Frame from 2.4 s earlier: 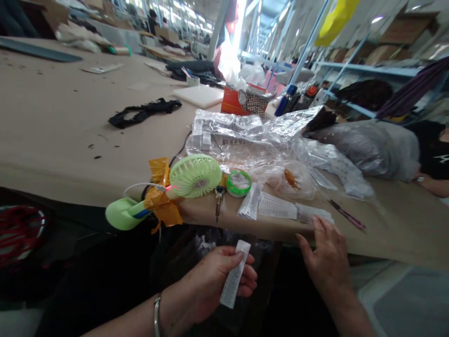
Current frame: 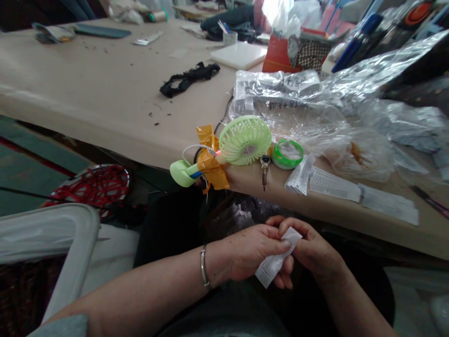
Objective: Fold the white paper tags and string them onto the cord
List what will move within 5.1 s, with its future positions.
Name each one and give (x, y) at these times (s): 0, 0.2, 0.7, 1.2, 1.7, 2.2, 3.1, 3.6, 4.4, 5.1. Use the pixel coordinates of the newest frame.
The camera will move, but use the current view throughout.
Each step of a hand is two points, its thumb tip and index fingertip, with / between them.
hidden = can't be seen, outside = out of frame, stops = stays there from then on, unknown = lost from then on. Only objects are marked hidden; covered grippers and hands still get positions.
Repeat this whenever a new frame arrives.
white paper tags: (278, 257) (274, 250) (271, 248) (266, 245) (259, 211) (260, 195) (258, 201) hidden hidden hidden
left hand: (301, 245)/(295, 257) (295, 234)/(290, 248) (290, 231)/(289, 243) (284, 225)/(283, 238) (266, 217)/(265, 228) (257, 191)/(258, 204) (255, 195)/(258, 210) (249, 217)/(256, 214) (260, 238)/(265, 244) (288, 218)/(292, 222)
right hand: (294, 246)/(279, 236) (288, 236)/(280, 216) (285, 235)/(280, 218) (282, 228)/(280, 227) (264, 210)/(267, 216) (263, 195)/(263, 196) (263, 201)/(262, 201) (295, 162)/(293, 148) (309, 201)/(305, 197) (318, 203)/(322, 188)

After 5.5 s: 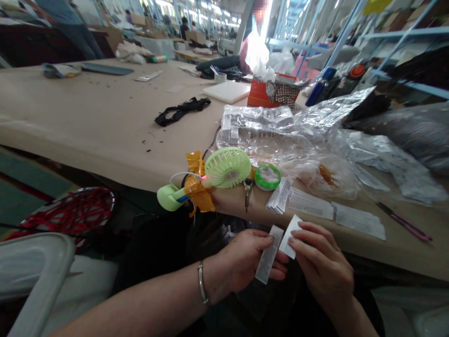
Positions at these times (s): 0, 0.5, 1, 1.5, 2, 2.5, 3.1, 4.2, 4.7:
white paper tags: (269, 255) (269, 262) (264, 262) (261, 260) (258, 258) (257, 265) (259, 281) (250, 266) (246, 237)
left hand: (276, 239)/(285, 246) (281, 246)/(283, 249) (274, 244)/(276, 252) (277, 252)/(275, 251) (273, 243)/(268, 251) (271, 247)/(276, 258) (277, 271)/(274, 287) (266, 251)/(264, 264) (252, 245)/(252, 256)
right hand: (296, 245)/(287, 245) (278, 269)/(268, 265) (343, 238)/(341, 225) (266, 273)/(257, 276) (265, 273)/(255, 273) (280, 258)/(278, 242) (273, 278)/(258, 259) (264, 250)/(265, 248) (251, 235)/(253, 241)

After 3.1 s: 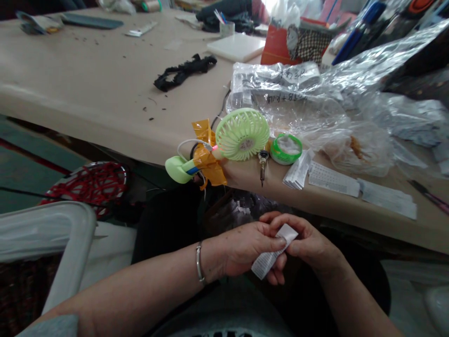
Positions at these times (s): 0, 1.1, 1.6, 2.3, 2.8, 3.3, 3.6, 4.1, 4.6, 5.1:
white paper tags: (274, 252) (264, 237) (260, 211) (258, 190) (258, 189) (259, 192) (258, 191) (257, 203) hidden hidden
left hand: (295, 244)/(290, 258) (283, 225)/(279, 236) (267, 218)/(267, 228) (256, 186)/(256, 202) (256, 186)/(255, 201) (256, 191)/(258, 204) (256, 187)/(258, 201) (252, 199)/(255, 210) (254, 219)/(259, 224) (295, 200)/(295, 208)
right hand: (291, 250)/(273, 231) (278, 223)/(278, 221) (265, 209)/(267, 215) (262, 188)/(261, 190) (262, 189)/(262, 192) (262, 193)/(261, 196) (262, 191)/(261, 193) (275, 210)/(272, 202) (301, 195)/(301, 183) (295, 239)/(285, 236)

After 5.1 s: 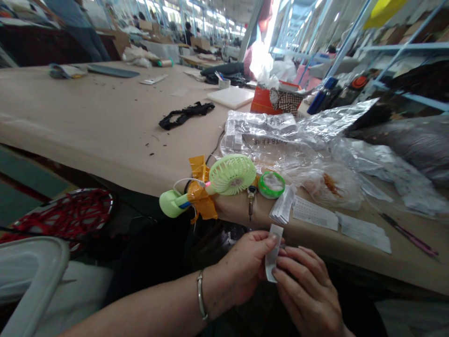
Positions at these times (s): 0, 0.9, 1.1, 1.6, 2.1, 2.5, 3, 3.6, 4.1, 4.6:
white paper tags: (273, 253) (274, 271) (271, 276) (270, 275) (269, 276) (262, 272) (261, 275) (262, 281) (258, 280) (252, 279)
left hand: (281, 236)/(283, 244) (286, 251)/(290, 259) (290, 258)/(290, 264) (280, 253)/(284, 263) (279, 254)/(284, 266) (275, 255)/(270, 260) (274, 257)/(272, 264) (282, 270)/(279, 281) (277, 264)/(275, 276) (273, 272)/(267, 281)
right hand: (284, 279)/(274, 276) (287, 277)/(278, 282) (281, 282)/(271, 290) (334, 250)/(351, 229) (348, 260)/(346, 254) (268, 286)/(258, 289) (270, 296)/(264, 287) (273, 269)/(268, 247) (274, 259)/(270, 256) (263, 264)/(260, 241)

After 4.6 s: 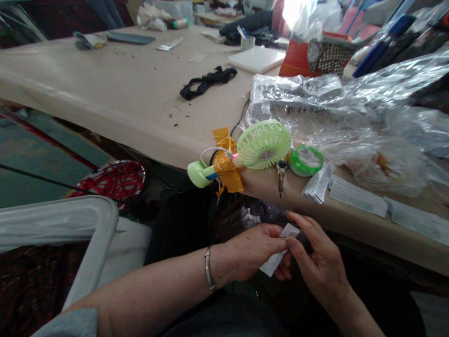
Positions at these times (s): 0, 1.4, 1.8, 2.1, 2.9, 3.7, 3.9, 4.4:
white paper tags: (279, 251) (276, 198) (276, 197) (277, 203) hidden hidden hidden hidden
white paper tags: hidden hidden hidden hidden hidden (294, 234) (289, 239) (297, 244)
left hand: (303, 248)/(294, 255) (274, 194)/(273, 209) (274, 194)/(274, 210) (271, 200)/(276, 214) (265, 225)/(272, 229) (307, 223)/(310, 229) (301, 222)/(305, 229) (310, 229)/(316, 235)
right hand: (289, 239)/(287, 217) (281, 197)/(280, 199) (281, 197)/(280, 200) (280, 204)/(278, 206) (319, 208)/(319, 198) (329, 217)/(339, 197) (338, 212)/(337, 199) (306, 253)/(295, 259)

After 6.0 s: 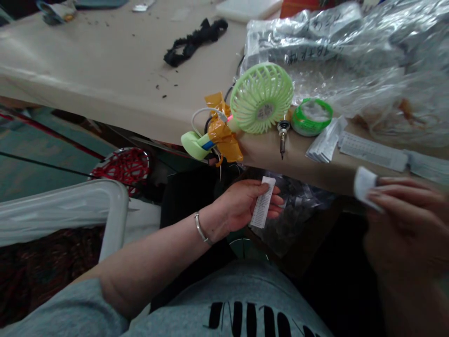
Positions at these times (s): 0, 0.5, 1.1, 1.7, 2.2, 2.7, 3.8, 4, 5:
white paper tags: (263, 202) (266, 230) (263, 237) (267, 242) (267, 237) (265, 226) (276, 159) (276, 160) hidden
left hand: (269, 186)/(278, 191) (281, 210)/(278, 217) (283, 216)/(281, 222) (288, 225)/(287, 236) (288, 222)/(287, 233) (287, 208)/(284, 221) (275, 155)/(272, 173) (275, 155)/(274, 173) (272, 195)/(278, 200)

